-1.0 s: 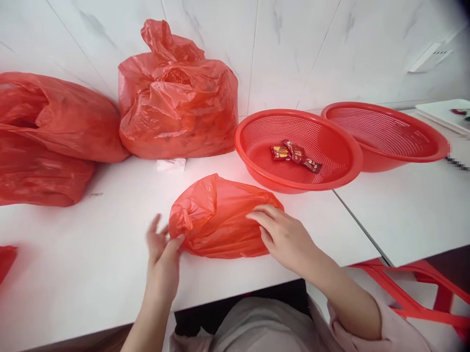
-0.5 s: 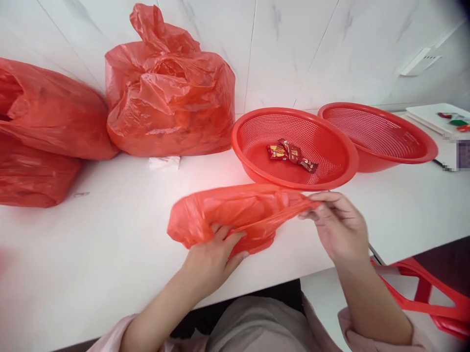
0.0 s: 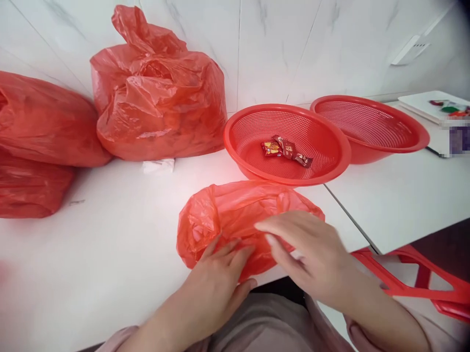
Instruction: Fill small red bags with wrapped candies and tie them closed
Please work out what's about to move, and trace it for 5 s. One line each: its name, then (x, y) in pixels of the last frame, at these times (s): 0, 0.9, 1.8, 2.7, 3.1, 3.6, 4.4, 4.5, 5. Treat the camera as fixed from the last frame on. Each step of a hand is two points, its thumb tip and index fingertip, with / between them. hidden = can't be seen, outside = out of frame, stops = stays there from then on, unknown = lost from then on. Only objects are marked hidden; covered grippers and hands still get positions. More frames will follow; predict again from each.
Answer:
small red plastic bag: (242, 225) (226, 241) (221, 236) (238, 223) (237, 226) (231, 233) (220, 232) (216, 237) (207, 240)
yellow and red candy packet: (272, 149) (275, 147) (241, 241) (253, 209) stops
dark red candy packet: (303, 159) (303, 159) (303, 159) (306, 166) (229, 218) (229, 213) stops
white packet with red characters: (289, 150) (289, 150) (289, 150) (289, 150) (289, 150) (268, 176) (225, 229) (219, 217) (219, 212)
left hand: (254, 280)/(256, 258) (172, 245)/(169, 227) (188, 217)/(184, 208) (211, 244)/(215, 234) (210, 236)/(203, 208) (192, 249)/(172, 216) (177, 245)/(161, 223) (166, 251)/(146, 223) (160, 254)/(121, 216)
right hand: (280, 234)/(265, 230) (278, 142)/(275, 135) (258, 252)/(223, 225) (296, 166)/(299, 162) (227, 231)/(229, 222) unknown

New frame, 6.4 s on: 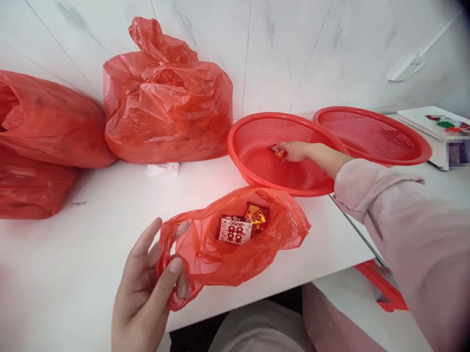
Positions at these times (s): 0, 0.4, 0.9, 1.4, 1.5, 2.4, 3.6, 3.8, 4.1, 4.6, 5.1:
small red plastic bag: (231, 240) (229, 235) (221, 242) (221, 248) (223, 252) (237, 241) (237, 241) (237, 241) (233, 243) (223, 253) (223, 247)
white packet with red characters: (235, 231) (235, 231) (235, 231) (232, 219) (230, 218) (196, 234) (218, 224) (210, 225) stops
small red and gold candy: (281, 154) (270, 146) hidden hidden hidden (241, 237) stops
maroon packet with white label: (275, 149) (275, 149) (275, 149) (275, 149) (275, 149) (275, 149) (275, 149) (275, 155) (260, 139) (223, 237) (223, 237)
left hand: (182, 254)/(157, 220) (178, 248)/(153, 216) (174, 252)/(147, 219) (178, 252)/(153, 218) (184, 248)/(164, 216) (188, 258)/(198, 268) (206, 235)/(206, 236) (190, 240)/(185, 217) (172, 252)/(169, 216) (166, 264)/(156, 219) (172, 249)/(171, 227)
right hand: (283, 163)/(278, 152) (269, 153)/(271, 152) (234, 220)/(228, 210) (227, 212)/(220, 201) (230, 205)/(218, 192) (174, 172)/(170, 168) (276, 164)/(269, 153) (277, 161)/(276, 162) (269, 139)/(266, 146) (253, 224)/(243, 226) (220, 225)/(224, 226)

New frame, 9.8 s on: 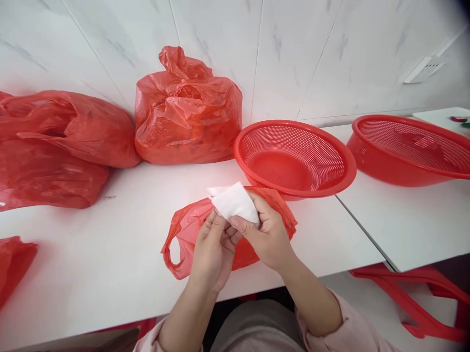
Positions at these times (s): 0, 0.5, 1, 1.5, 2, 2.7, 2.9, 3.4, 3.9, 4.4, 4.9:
small red plastic bag: (235, 237) (235, 237) (235, 237) (235, 237) (235, 237) (235, 237) (235, 237) (244, 222) (288, 225) (257, 233) (261, 241)
maroon packet with white label: (230, 201) (229, 205) (238, 212) (221, 208) (207, 207) (230, 221) (226, 228) hidden hidden hidden hidden
white tissue: (234, 202) (240, 201) (247, 188) (239, 215) (231, 206) (205, 180) stops
left hand: (224, 208)/(232, 205) (231, 213)/(238, 220) (224, 213)/(230, 214) (209, 212)/(212, 208) (208, 207)/(213, 205) (231, 227)/(232, 208) (200, 259)/(203, 230) unknown
right hand: (233, 219)/(234, 188) (236, 204)/(237, 216) (263, 187)/(239, 188) (232, 211)/(232, 222) (219, 222)/(216, 219) (215, 166)/(204, 157) (258, 231)/(255, 226) (348, 160)/(328, 162) (346, 104)/(329, 97) (273, 168)/(263, 166) (277, 179)/(253, 175)

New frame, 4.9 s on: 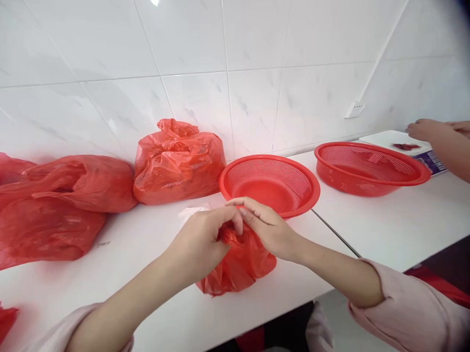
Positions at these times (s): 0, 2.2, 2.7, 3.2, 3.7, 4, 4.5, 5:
small red plastic bag: (236, 261) (298, 251) (298, 250) (298, 258) (267, 275) (261, 277) (247, 263) (239, 259)
left hand: (218, 242)/(237, 238) (254, 318)/(244, 337) (265, 261)/(271, 241) (265, 290)/(261, 313) (253, 250)/(266, 237) (258, 247)/(259, 267) (238, 242)/(246, 250) (239, 262)/(236, 254)
right hand: (242, 209)/(226, 208) (337, 215)/(329, 225) (340, 220)/(336, 230) (320, 213)/(327, 231) (269, 225)/(271, 236) (245, 235)/(240, 228) (269, 229)/(269, 226) (247, 250)/(242, 244)

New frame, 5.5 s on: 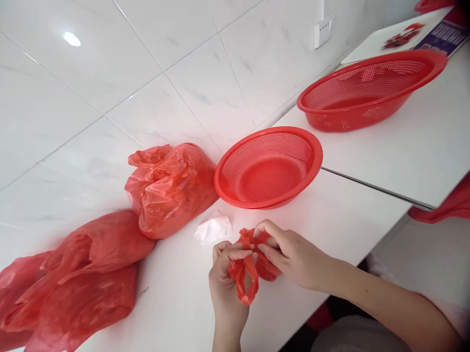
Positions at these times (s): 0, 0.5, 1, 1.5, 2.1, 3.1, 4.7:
small red plastic bag: (253, 262) (265, 261) (262, 262) (264, 279) (252, 285) (266, 309) hidden
left hand: (251, 258)/(249, 258) (247, 244)/(243, 255) (255, 259)/(247, 262) (245, 260)/(249, 269) (244, 266)/(245, 260) (233, 292)/(238, 295) unknown
right hand: (262, 245)/(258, 245) (263, 248)/(254, 241) (267, 253)/(252, 241) (260, 265)/(254, 265) (252, 266)/(252, 263) (276, 276)/(280, 284) (263, 291)/(267, 301)

